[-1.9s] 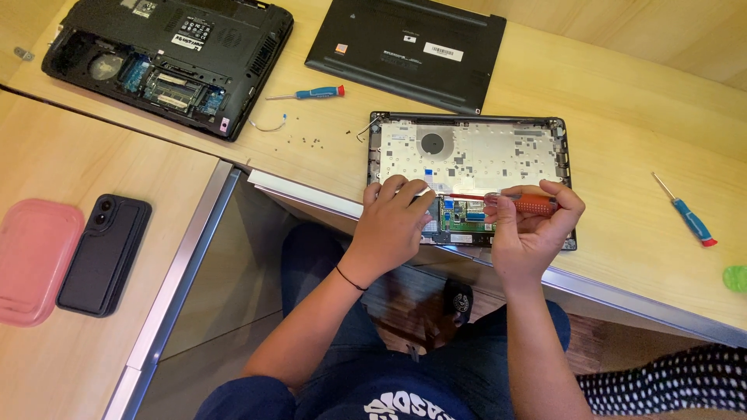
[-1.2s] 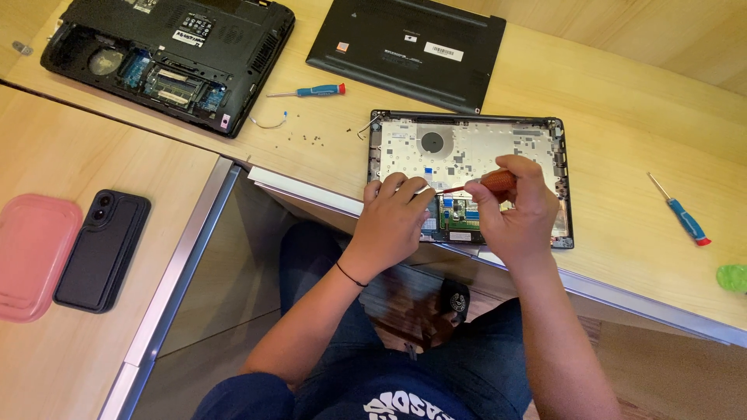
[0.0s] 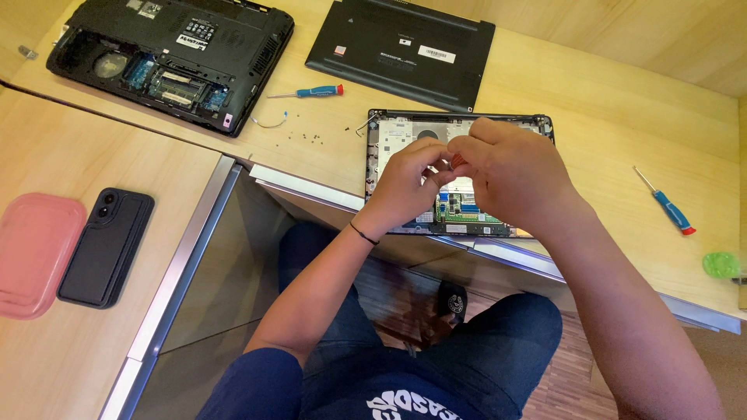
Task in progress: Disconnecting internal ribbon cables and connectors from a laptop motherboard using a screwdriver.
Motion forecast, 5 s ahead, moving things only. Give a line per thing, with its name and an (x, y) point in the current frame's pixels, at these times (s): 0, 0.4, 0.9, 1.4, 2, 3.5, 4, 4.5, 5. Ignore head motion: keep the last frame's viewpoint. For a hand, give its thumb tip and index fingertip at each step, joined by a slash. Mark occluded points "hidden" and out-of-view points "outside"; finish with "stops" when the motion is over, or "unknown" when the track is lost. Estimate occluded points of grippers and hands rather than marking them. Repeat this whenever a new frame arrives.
red-handled screwdriver: (456, 163) (455, 170) (457, 168) (461, 161) (451, 171) (421, 167) (447, 174) (425, 175) (417, 176)
left hand: (455, 172)/(459, 163) (453, 179)/(456, 167) (456, 182)/(458, 166) (456, 178)/(459, 163) (453, 180)/(455, 168) (438, 175)/(441, 176) (464, 183)/(443, 171) (425, 176)/(437, 169) (437, 179)/(445, 170)
right hand: (455, 168)/(459, 155) (448, 181)/(454, 167) (450, 181)/(464, 167) (453, 173)/(468, 153) (460, 170)/(460, 168) (441, 167)/(444, 166) (476, 184)/(443, 165) (460, 175)/(437, 157) (456, 172)/(456, 182)

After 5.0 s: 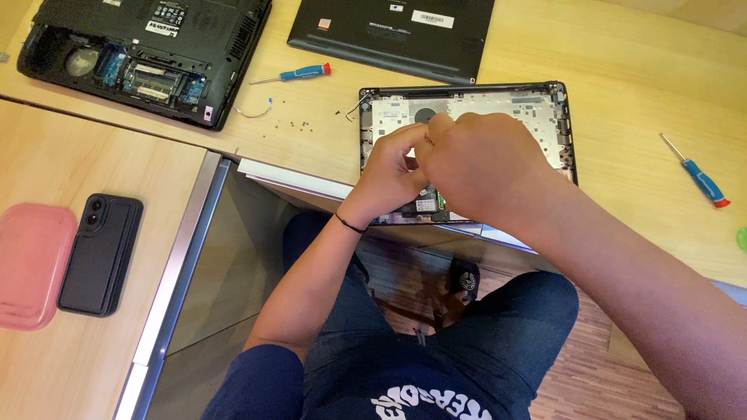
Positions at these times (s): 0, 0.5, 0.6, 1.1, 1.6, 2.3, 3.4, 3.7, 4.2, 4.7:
red-handled screwdriver: (412, 163) hidden hidden hidden hidden (607, 168) (572, 187) (570, 187) stops
left hand: (436, 163)/(445, 153) (435, 160)/(442, 161) (435, 160)/(444, 163) (444, 163)/(447, 154) (436, 167)/(437, 162) (418, 192)/(433, 173) (405, 185)/(419, 176) (332, 175)/(345, 169) (255, 139)/(252, 121) (261, 136)/(267, 139)
right hand: (455, 156)/(456, 167) (467, 176)/(441, 153) (456, 169)/(441, 153) (458, 172)/(444, 153) (433, 176)/(437, 155) (618, 175)/(634, 174) (589, 192)/(593, 186) stops

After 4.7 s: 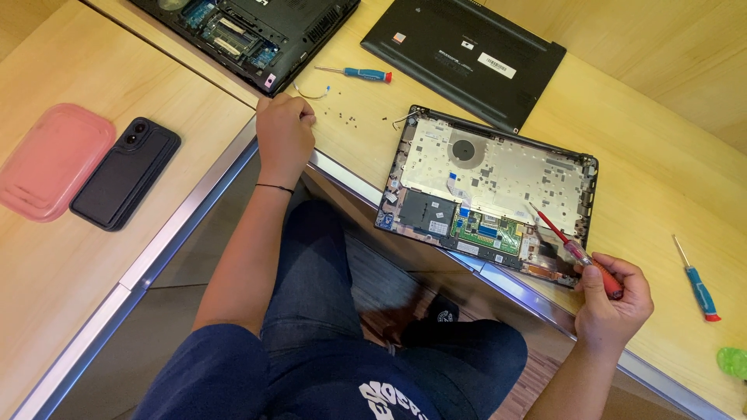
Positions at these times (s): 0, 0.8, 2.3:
red-handled screwdriver: (577, 251) (571, 297) (510, 311)
left hand: (309, 117)/(313, 121) (421, 218)/(423, 211) (430, 244)/(431, 235)
right hand: (589, 263)/(599, 259) (579, 321)/(596, 312) (531, 338)/(547, 322)

